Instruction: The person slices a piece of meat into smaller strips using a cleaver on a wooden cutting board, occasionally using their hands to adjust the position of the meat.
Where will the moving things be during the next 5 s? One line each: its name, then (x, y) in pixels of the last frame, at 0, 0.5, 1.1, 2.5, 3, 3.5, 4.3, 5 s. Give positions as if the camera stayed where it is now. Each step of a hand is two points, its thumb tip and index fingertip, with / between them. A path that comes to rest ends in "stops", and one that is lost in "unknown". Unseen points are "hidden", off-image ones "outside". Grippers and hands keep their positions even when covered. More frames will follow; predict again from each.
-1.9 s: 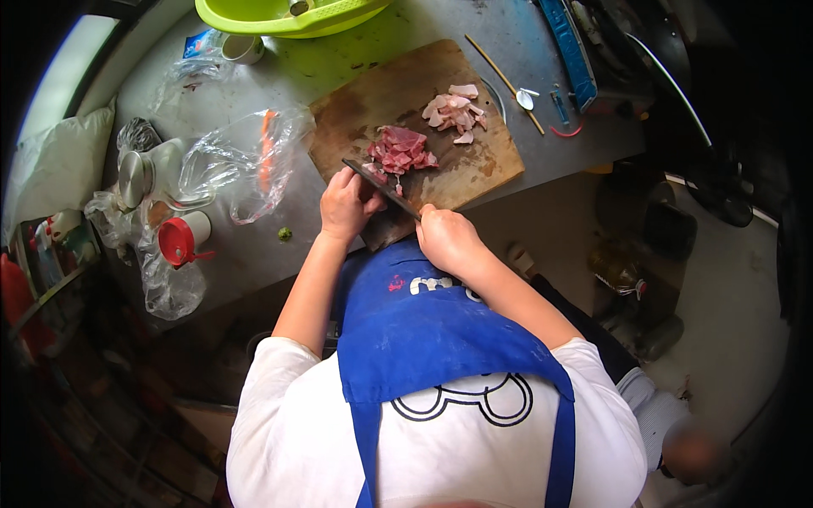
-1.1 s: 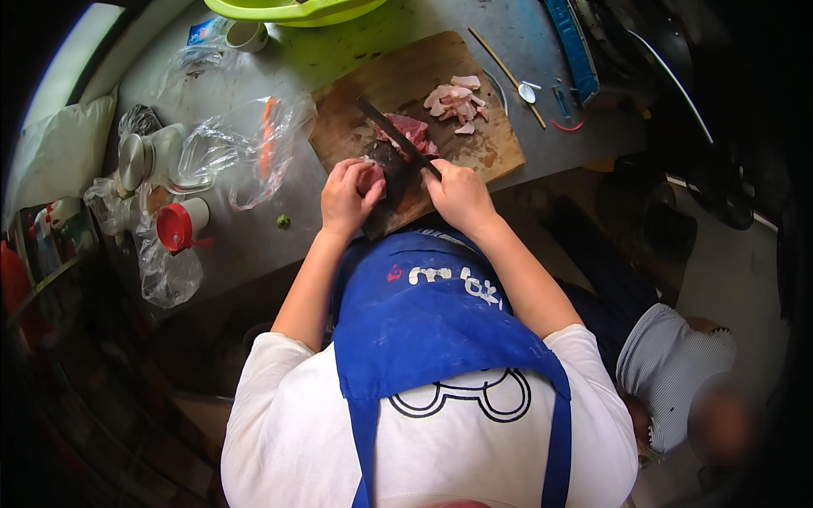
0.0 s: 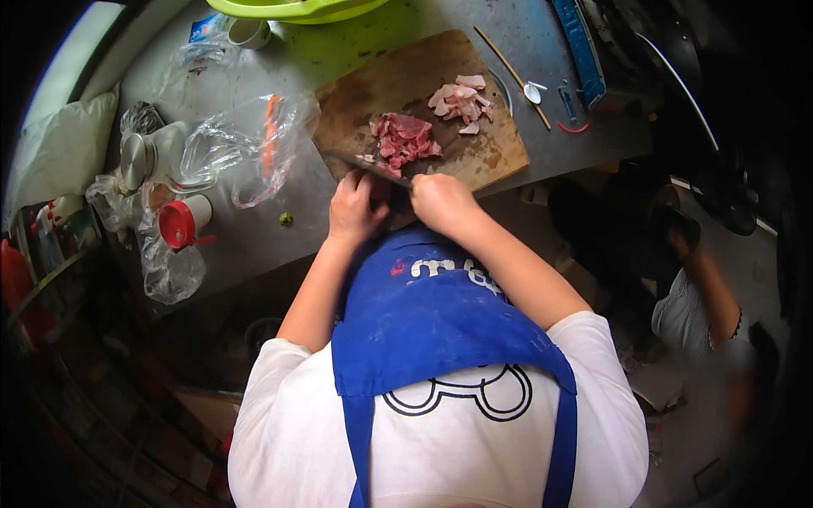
steel cleaver: (367, 169) (394, 172) (388, 169) (386, 172) (346, 159) (384, 164) (377, 166) (375, 165)
piece of raw red meat: (376, 190) (374, 180) (378, 181) (371, 182) (363, 181) stops
left hand: (380, 203)/(377, 172) (378, 185)/(374, 169) (384, 186)/(379, 169) (375, 183)/(374, 169) (370, 181)/(368, 167) (368, 173)/(363, 159) (371, 178)/(366, 165) (374, 182)/(367, 171)
right hand: (419, 196)/(424, 196) (438, 203)/(443, 203) (434, 199)/(442, 199) (444, 200)/(446, 205) (401, 183)/(402, 185) (427, 195)/(438, 199) (431, 198)/(432, 200) (426, 199)/(430, 205)

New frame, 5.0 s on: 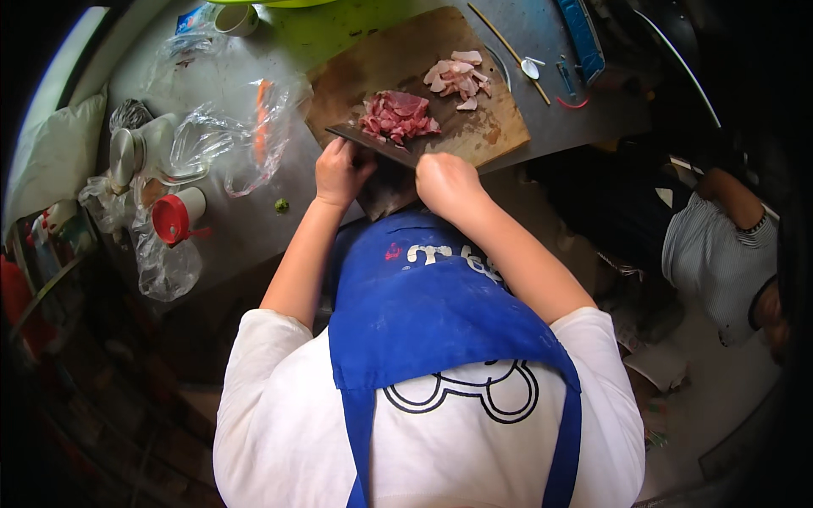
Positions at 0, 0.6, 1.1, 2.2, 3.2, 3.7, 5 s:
right hand: (425, 177)/(429, 183) (419, 174)/(419, 177) (422, 171)/(431, 176) (429, 183)/(436, 188) (432, 185)/(437, 191) (426, 176)/(432, 182) (409, 171)/(413, 173)

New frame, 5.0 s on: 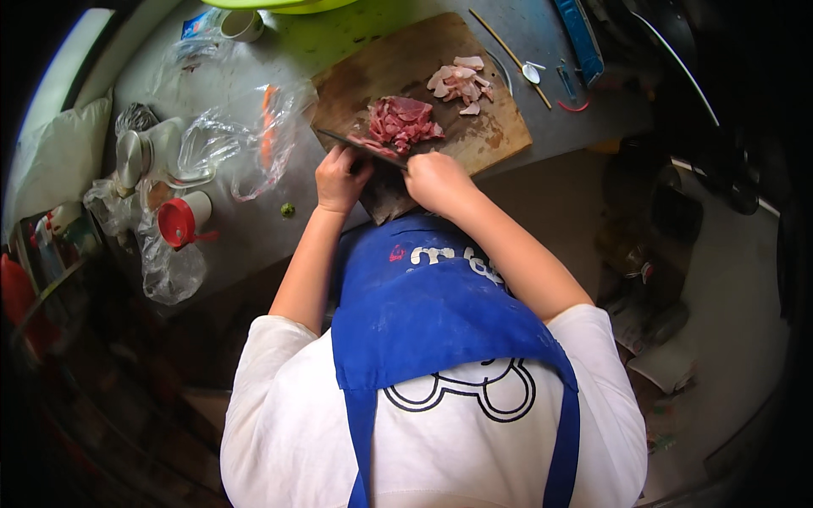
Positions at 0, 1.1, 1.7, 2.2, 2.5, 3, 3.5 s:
steel cleaver: (362, 149) (385, 160) (362, 141) (370, 148) (370, 149) (419, 171) (432, 152)
left hand: (368, 160)/(364, 150) (370, 163)/(369, 157) (369, 162)/(369, 155) (366, 163)/(367, 158) (367, 158)/(363, 149) (372, 138)/(373, 134) (410, 148)/(415, 138)
right hand: (414, 175)/(418, 178) (429, 190)/(441, 193) (404, 175)/(414, 178) (410, 183)/(421, 188) (415, 176)/(423, 173) (475, 178)/(462, 149) (480, 155)/(470, 141)

